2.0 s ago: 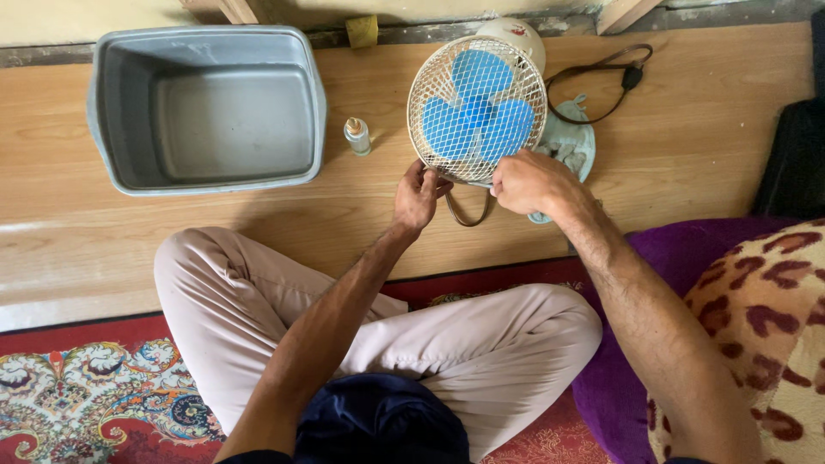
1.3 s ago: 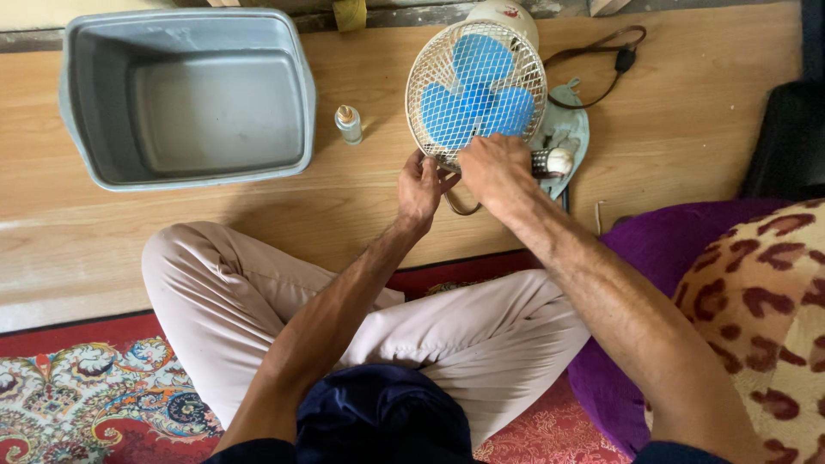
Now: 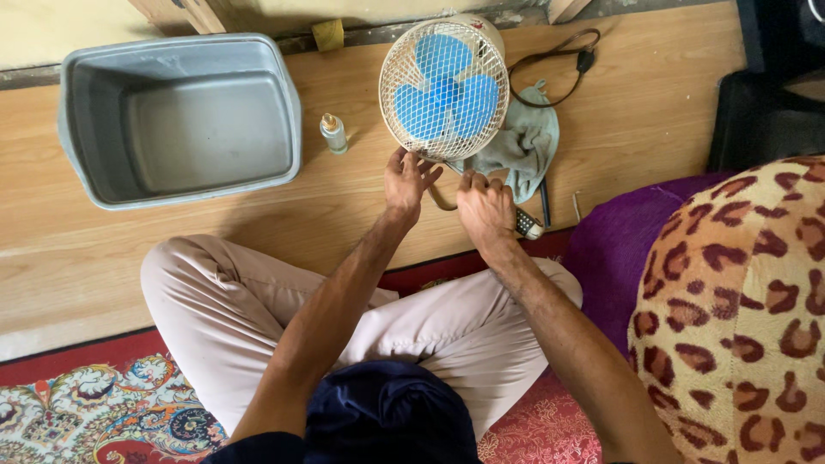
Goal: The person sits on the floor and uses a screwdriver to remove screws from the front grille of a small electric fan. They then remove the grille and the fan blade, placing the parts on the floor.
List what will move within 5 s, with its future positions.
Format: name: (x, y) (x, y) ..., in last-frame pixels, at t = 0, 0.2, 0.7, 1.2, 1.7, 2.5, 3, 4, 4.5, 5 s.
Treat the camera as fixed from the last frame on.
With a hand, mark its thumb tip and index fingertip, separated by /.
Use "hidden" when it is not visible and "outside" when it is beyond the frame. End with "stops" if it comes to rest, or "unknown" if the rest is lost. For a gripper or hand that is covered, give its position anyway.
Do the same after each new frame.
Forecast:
screwdriver with patterned handle: (498, 205) (497, 204) (489, 195) (484, 189) (509, 166) (502, 158) (489, 194) (485, 182) (487, 175) (483, 168)
white mesh front grille: (443, 89) (441, 88) (444, 87) (445, 85) (447, 86) (444, 84) (433, 79) (431, 73) (431, 67) (431, 64)
small white electric fan body: (451, 80) (449, 79) (452, 78) (451, 77) (453, 76) (452, 76) (442, 70) (446, 65) (446, 61) (446, 59)
left hand: (410, 152)/(412, 144) (413, 153)/(406, 143) (422, 154)/(404, 140) (420, 150)/(404, 136) (433, 154)/(427, 139) (434, 157)/(430, 150) (437, 151)/(432, 139) (416, 134)/(449, 94) (427, 143)/(467, 76) (430, 134)/(468, 71)
right hand: (472, 193)/(476, 170) (473, 196)/(474, 170) (468, 185)/(467, 169) (462, 182)/(462, 172) (479, 167)/(469, 161) (475, 167)/(484, 172) (465, 174)/(476, 165) (467, 171)/(466, 160) (462, 163)/(465, 147) (459, 161)/(465, 157)

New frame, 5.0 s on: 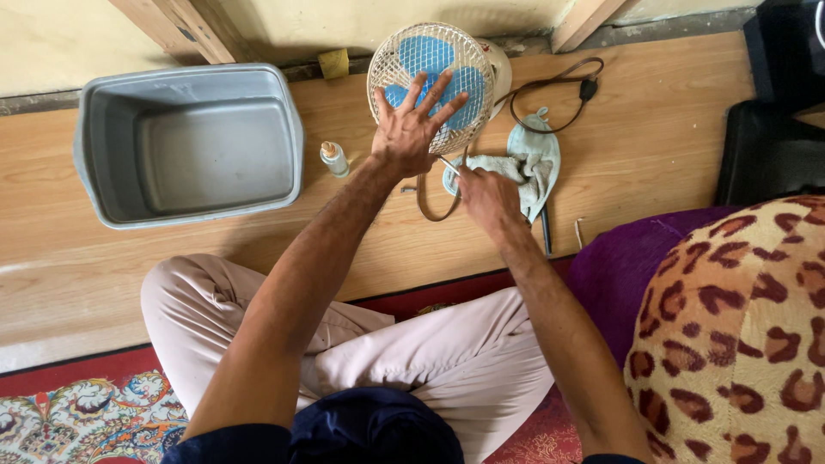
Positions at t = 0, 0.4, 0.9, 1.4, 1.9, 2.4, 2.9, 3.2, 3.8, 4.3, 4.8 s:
screwdriver with patterned handle: (482, 189) (498, 183) (515, 184) (508, 150) (519, 186) (494, 183) (493, 181) (494, 182) (545, 163) (557, 127) (542, 116)
left hand: (429, 155)/(466, 96) (421, 149)/(464, 99) (418, 147)/(466, 97) (424, 147)/(469, 97) (433, 147)/(468, 92) (429, 151)/(464, 90) (447, 159)/(466, 91) (451, 148)/(467, 93) (448, 153)/(467, 97) (458, 151)/(469, 95) (454, 144)/(475, 94)
right hand: (458, 181)/(465, 178) (471, 178)/(476, 179) (493, 178)/(493, 176) (492, 162)/(501, 160) (494, 169)/(497, 159) (474, 165)/(478, 167) (472, 163)/(478, 170) (473, 164)/(479, 170) (506, 150)/(510, 156) (526, 133)/(532, 142) (503, 125)/(504, 134)

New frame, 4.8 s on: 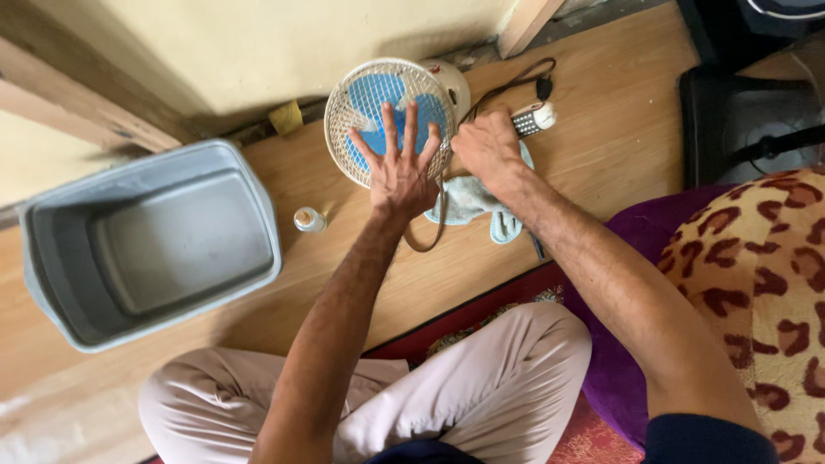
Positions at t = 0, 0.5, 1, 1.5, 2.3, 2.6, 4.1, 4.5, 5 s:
screwdriver with patterned handle: (505, 129) (508, 126) (499, 126) (502, 128) (519, 149) (526, 161) (488, 168) stops
white mesh front grille: (389, 124) (391, 127) (392, 132) (391, 131) (390, 129) (392, 128) (402, 133) (407, 134) (409, 138)
small white electric fan body: (405, 115) (409, 117) (410, 121) (409, 121) (409, 118) (411, 116) (432, 125) stops
left hand: (424, 177)/(434, 125) (431, 184)/(446, 128) (438, 184)/(447, 132) (436, 186)/(448, 134) (438, 189)/(447, 129) (440, 187)/(446, 127) (442, 188)/(441, 134) stops
right hand: (468, 145)/(472, 153) (475, 147)/(479, 154) (469, 151)/(473, 154) (471, 148)/(474, 152) (485, 160)/(489, 163) (496, 157)/(482, 147) (468, 144)/(463, 136) stops

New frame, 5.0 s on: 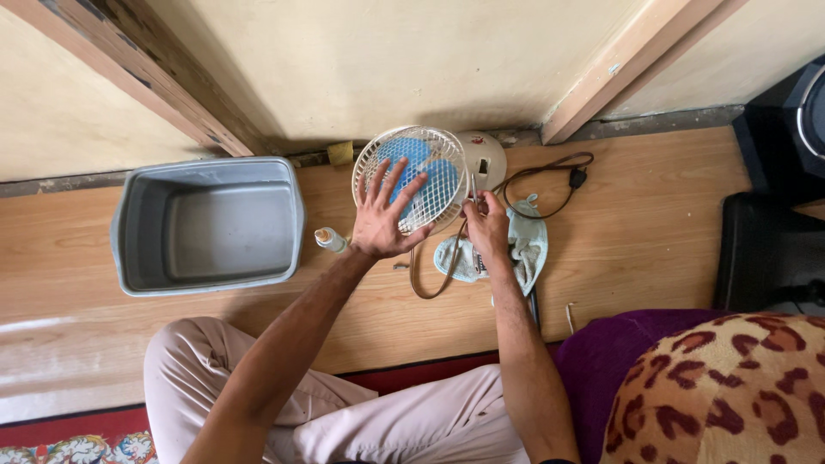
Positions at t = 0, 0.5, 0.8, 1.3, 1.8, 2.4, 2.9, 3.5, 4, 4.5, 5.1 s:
screwdriver with patterned handle: (478, 228) (476, 230) (474, 227) (474, 221) (474, 224) (476, 222) (483, 227) (518, 226) (563, 238) (561, 243) (560, 249)
white mesh front grille: (406, 180) (394, 169) (399, 152) (396, 141) (394, 141) (423, 139) (443, 162) (464, 189) (604, 147) (608, 182) (607, 206)
left hand: (431, 228)/(424, 177) (376, 186)/(383, 147) (363, 182)/(370, 143) (356, 173)/(364, 135) (356, 168)/(365, 137) (379, 167)/(393, 138) (399, 183)/(416, 158) (426, 217)/(456, 202) (505, 212)/(505, 173) (554, 254)/(555, 224) (547, 254)/(546, 232)
right hand: (464, 201)/(467, 196) (457, 200)/(462, 194) (462, 200)/(463, 196) (461, 201)/(463, 198) (459, 201)/(461, 197) (462, 202)/(463, 198) (477, 184)/(473, 185) (533, 175)/(517, 181) (612, 206)/(600, 200) (604, 223)/(590, 220) (598, 241)/(583, 233)

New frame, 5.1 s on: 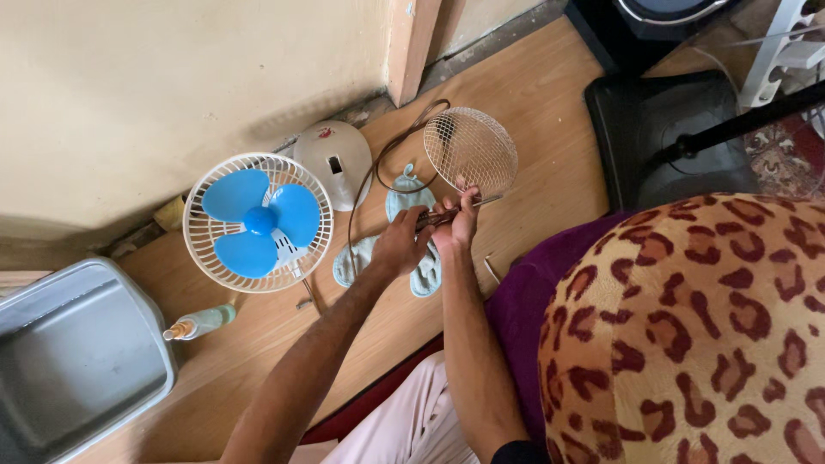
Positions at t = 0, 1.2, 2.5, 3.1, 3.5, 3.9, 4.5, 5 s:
screwdriver with patterned handle: (446, 215) (428, 227) (289, 406) outside outside outside outside outside
white mesh front grille: (470, 153) (463, 169) stops
left hand: (430, 230)/(423, 208) (418, 263)/(405, 229) (331, 334)/(322, 296) (220, 441)/(242, 390) (137, 459)/(200, 441) (77, 412)/(152, 439) (108, 342)/(176, 361) (122, 327)/(190, 341)
right hand: (478, 189)/(463, 187) (454, 187)/(451, 194) (336, 302)/(331, 295) (179, 379)/(195, 349) (11, 441)/(41, 408) (36, 330)/(60, 327) (106, 251)/(115, 263) (118, 304)/(132, 298)

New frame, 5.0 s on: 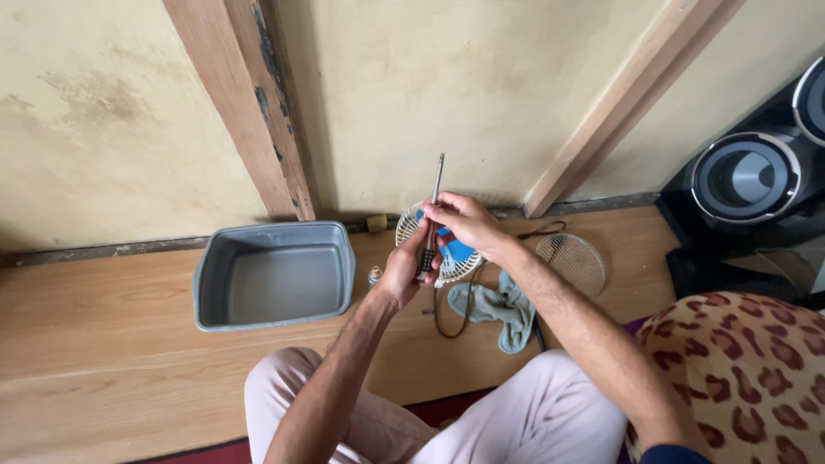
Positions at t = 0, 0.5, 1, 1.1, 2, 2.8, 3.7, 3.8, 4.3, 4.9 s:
screwdriver with patterned handle: (431, 229) (486, 239) (499, 274) (498, 281) (490, 286) (482, 274) stops
left hand: (421, 219)/(439, 245) (452, 252)/(452, 263) (444, 270)/(433, 253) (442, 272)/(434, 252) (439, 274)/(433, 240) (432, 274)/(425, 236) stops
right hand: (428, 207)/(421, 213) (477, 215)/(473, 223) (494, 261)/(495, 268) (492, 270)/(494, 271) (480, 282)/(487, 283) (457, 234)/(460, 225) (438, 256)/(434, 230) stops

